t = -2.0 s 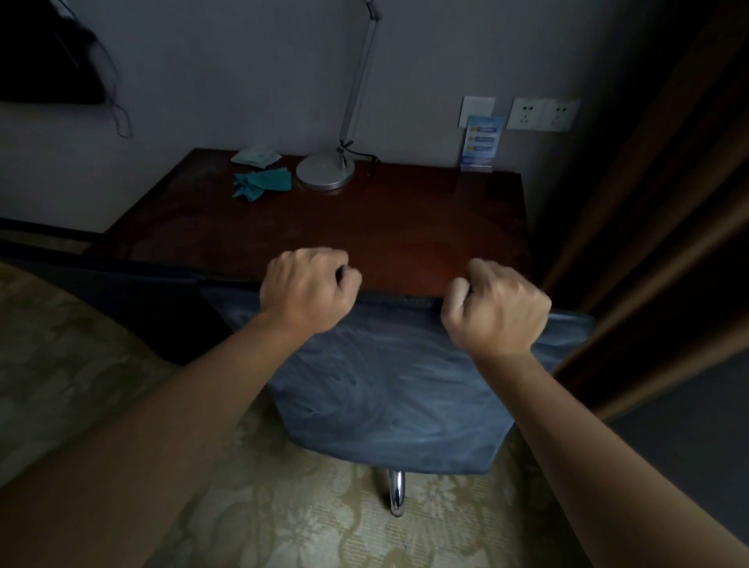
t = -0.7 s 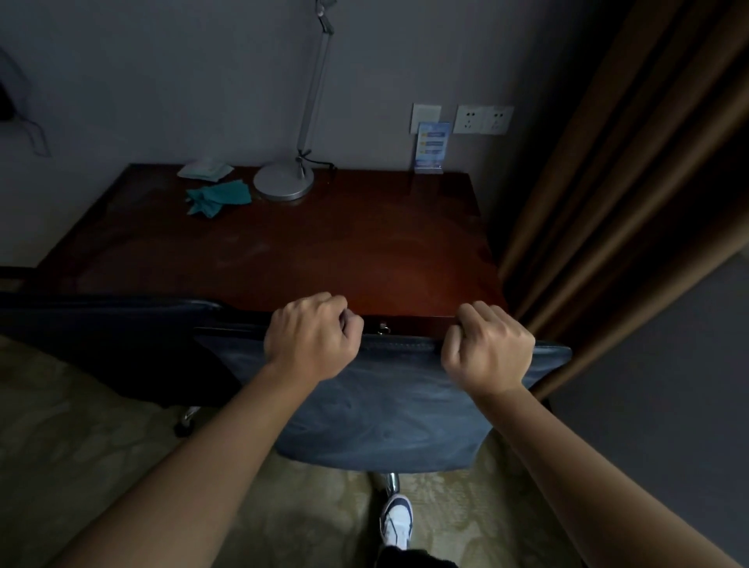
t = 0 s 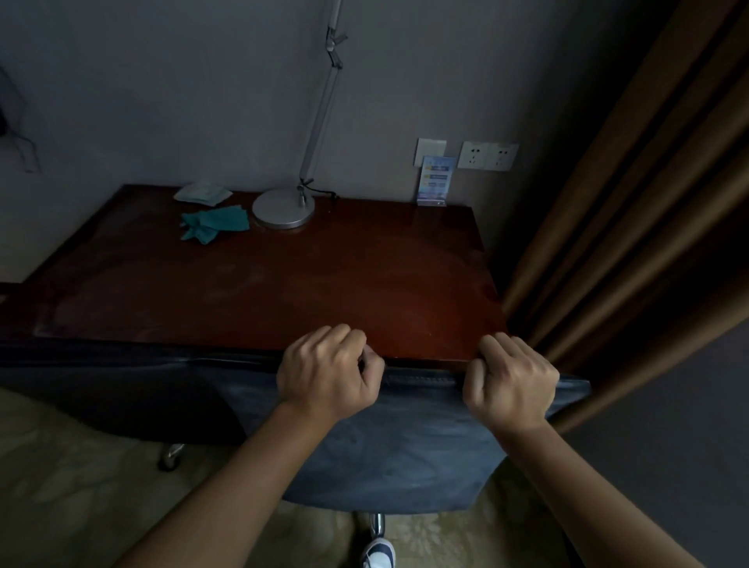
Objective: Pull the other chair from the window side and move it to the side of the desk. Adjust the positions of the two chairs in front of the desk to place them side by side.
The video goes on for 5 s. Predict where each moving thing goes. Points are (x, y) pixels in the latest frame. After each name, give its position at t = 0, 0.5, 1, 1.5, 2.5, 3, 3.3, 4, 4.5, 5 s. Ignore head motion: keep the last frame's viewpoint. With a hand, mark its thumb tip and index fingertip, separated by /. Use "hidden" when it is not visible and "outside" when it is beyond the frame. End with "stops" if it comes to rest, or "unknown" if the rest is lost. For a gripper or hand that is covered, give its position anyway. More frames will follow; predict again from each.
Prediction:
blue-gray office chair: (389, 436) (388, 444) (390, 442) (391, 443) (401, 462) (402, 459) (395, 461) stops
black office chair: (129, 398) (129, 398) (129, 398) (129, 398) (129, 398) (129, 398) (129, 398) (47, 430) (43, 430) (45, 423)
left hand: (357, 345)/(347, 367) (339, 353)/(330, 375) (344, 379)/(334, 399) (334, 382)/(324, 408) (361, 450)/(350, 473) (92, 422)/(106, 378) (47, 393)/(43, 316) outside (19, 391)/outside outside
right hand: (488, 357)/(491, 374) (472, 367)/(473, 387) (478, 393)/(483, 411) (475, 404)/(477, 422) (510, 451)/(513, 464) (193, 460)/(221, 408) (121, 405)/(158, 333) (23, 468)/(82, 421) (126, 386)/(151, 350) (51, 408)/(86, 371)

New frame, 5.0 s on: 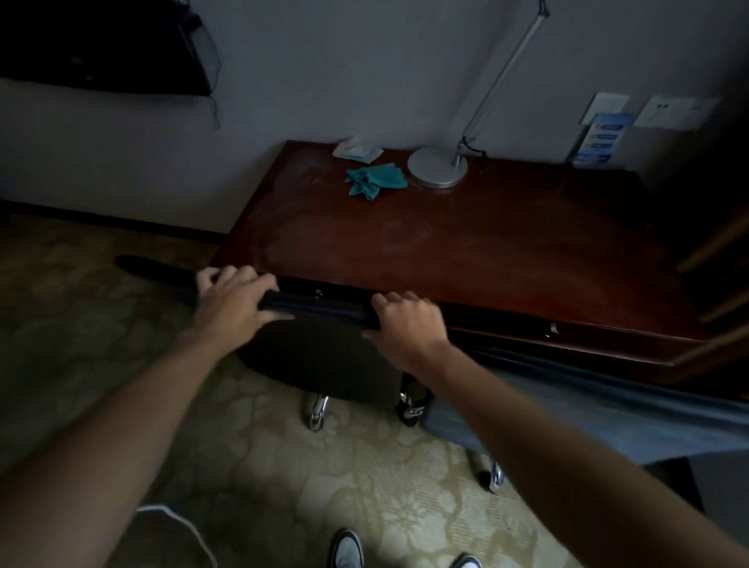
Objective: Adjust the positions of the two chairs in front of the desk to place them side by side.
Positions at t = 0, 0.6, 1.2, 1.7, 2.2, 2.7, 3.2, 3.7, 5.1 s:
blue-gray office chair: (579, 410) (560, 415) (558, 395) (567, 376) (552, 375) (553, 408) (570, 503) (554, 444) (545, 370)
left hand: (294, 313)/(276, 298) (576, 355)/(547, 362) (560, 302)/(535, 327) (588, 284)/(562, 316) (563, 304)/(540, 330) (620, 430)/(569, 386) (629, 538)/(571, 489) (608, 437)/(558, 397) (571, 306)/(531, 290)
right hand: (362, 327)/(376, 302) (661, 357)/(669, 383) (722, 332)/(724, 362) (748, 292)/outside (702, 300)/(712, 328) (709, 426)/(717, 398) outside (729, 471)/outside (676, 337)/(712, 334)

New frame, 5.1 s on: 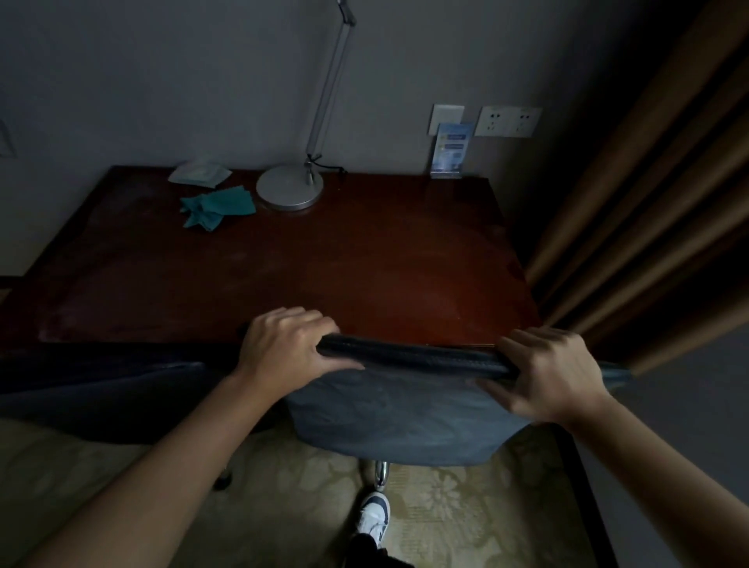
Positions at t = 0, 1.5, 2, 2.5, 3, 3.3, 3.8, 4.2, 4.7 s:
blue-gray office chair: (404, 404) (407, 426) (407, 426) (407, 426) (415, 423) (422, 415) (424, 414) (414, 403) (399, 383)
black office chair: (117, 401) (129, 389) (138, 394) (84, 399) (118, 396) stops
left hand: (366, 359)/(330, 341) outside outside (26, 409)/(56, 389) (323, 374)/(319, 403) (327, 358)/(328, 374) (343, 360)/(342, 376) (313, 323)/(321, 343) (289, 293)/(296, 313)
right hand: (474, 378)/(508, 368) (92, 373)/(114, 352) (78, 387)/(104, 360) (231, 388)/(235, 372) (577, 369)/(573, 388) (593, 340)/(593, 369) (606, 334)/(609, 361) (595, 319)/(601, 352) (559, 292)/(556, 320)

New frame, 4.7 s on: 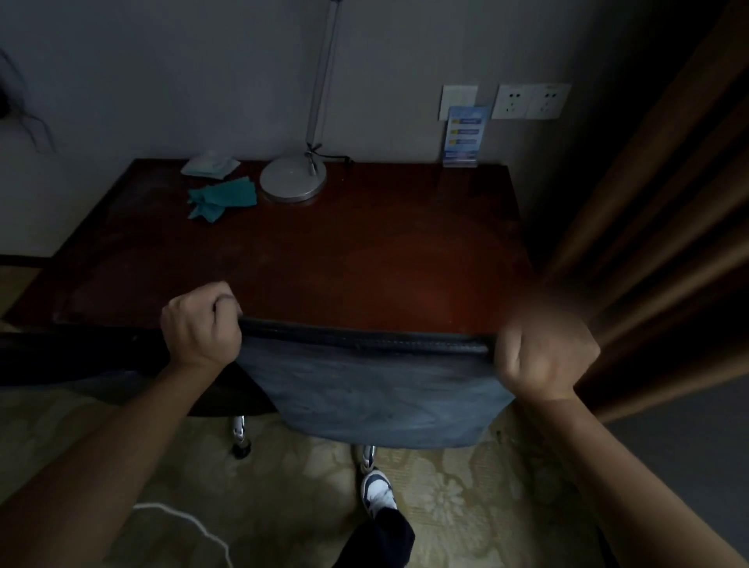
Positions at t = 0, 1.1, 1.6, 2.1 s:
blue-gray office chair: (377, 389) (356, 413) (346, 415) (344, 426)
black office chair: (117, 375) (95, 376) (150, 371) (144, 370)
left hand: (224, 296)/(236, 317) (86, 366)/(99, 346) outside outside
right hand: (526, 309)/(523, 341) (228, 407)/(253, 375) (123, 362)/(169, 326) (139, 407)/(184, 387)

